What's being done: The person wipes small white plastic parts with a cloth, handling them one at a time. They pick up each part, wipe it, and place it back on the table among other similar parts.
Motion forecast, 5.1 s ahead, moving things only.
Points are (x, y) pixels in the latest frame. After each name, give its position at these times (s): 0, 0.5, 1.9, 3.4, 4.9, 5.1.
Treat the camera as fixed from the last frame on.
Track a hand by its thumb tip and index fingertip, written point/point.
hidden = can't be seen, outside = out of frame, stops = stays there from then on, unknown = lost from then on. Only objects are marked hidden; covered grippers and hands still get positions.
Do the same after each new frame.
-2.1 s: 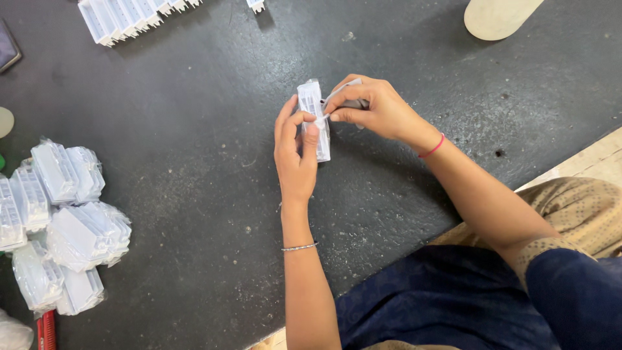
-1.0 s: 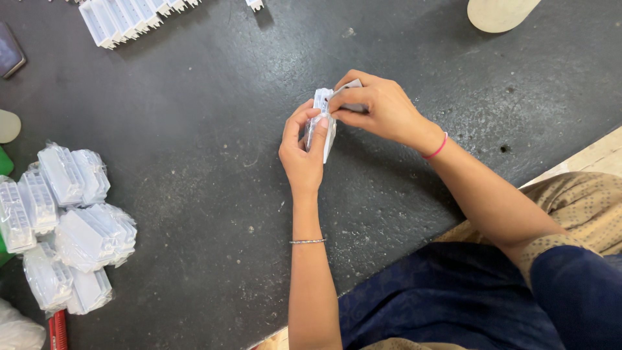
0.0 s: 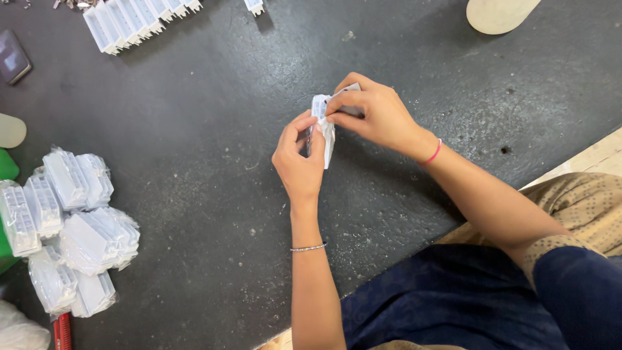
plastic-wrapped pack of white parts: (322, 129) (321, 131) (320, 135) (307, 133) stops
small flat grey metal tool: (349, 97) (348, 101) hidden (338, 106) (342, 102) (343, 103)
left hand: (316, 127)/(313, 117) (311, 126)/(309, 119) (320, 133)/(315, 125) (310, 135)/(299, 122) stops
right hand: (332, 121)/(330, 109) (328, 123)/(330, 113) (331, 121)/(329, 113) (324, 130)/(319, 122) (324, 127)/(323, 117) (326, 126)/(323, 116)

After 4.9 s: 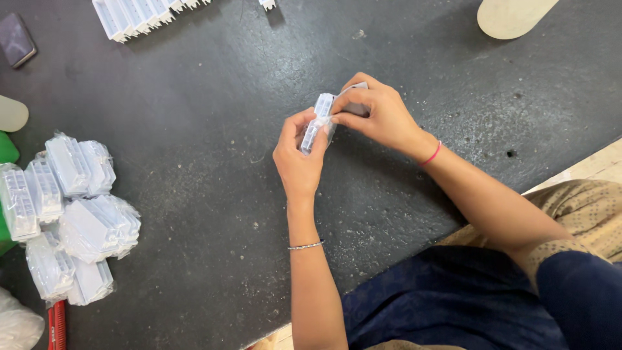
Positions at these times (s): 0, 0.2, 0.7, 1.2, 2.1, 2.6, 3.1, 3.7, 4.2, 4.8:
plastic-wrapped pack of white parts: (320, 124) (321, 124) (321, 124) (320, 129) (325, 133) (325, 132) (327, 132) (326, 131) (332, 130) (330, 135)
left hand: (323, 128)/(313, 115) (317, 126)/(311, 114) (314, 122)/(310, 117) (305, 123)/(307, 122) (323, 130)/(315, 119) (328, 131)/(321, 119) (324, 131)/(316, 124) (317, 125)/(315, 124) (332, 126)/(328, 119) (332, 125)/(332, 120)

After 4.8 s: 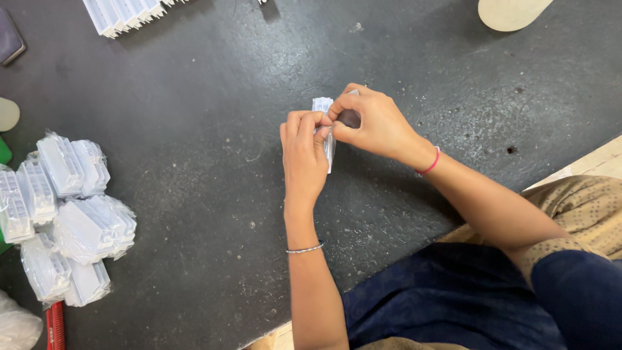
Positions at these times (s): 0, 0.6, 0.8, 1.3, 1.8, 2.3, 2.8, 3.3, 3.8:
small flat grey metal tool: (350, 107) (345, 109) (346, 109) (345, 109) (351, 109) (348, 110) (352, 107) (349, 114) (347, 127)
left hand: (327, 125)/(327, 121) (315, 124)/(320, 126) (320, 125)/(324, 127) (321, 128)/(317, 124) (330, 130)/(329, 124) (326, 136)/(318, 125) (330, 138)/(327, 125) (330, 140)/(323, 125) (326, 141)/(318, 126)

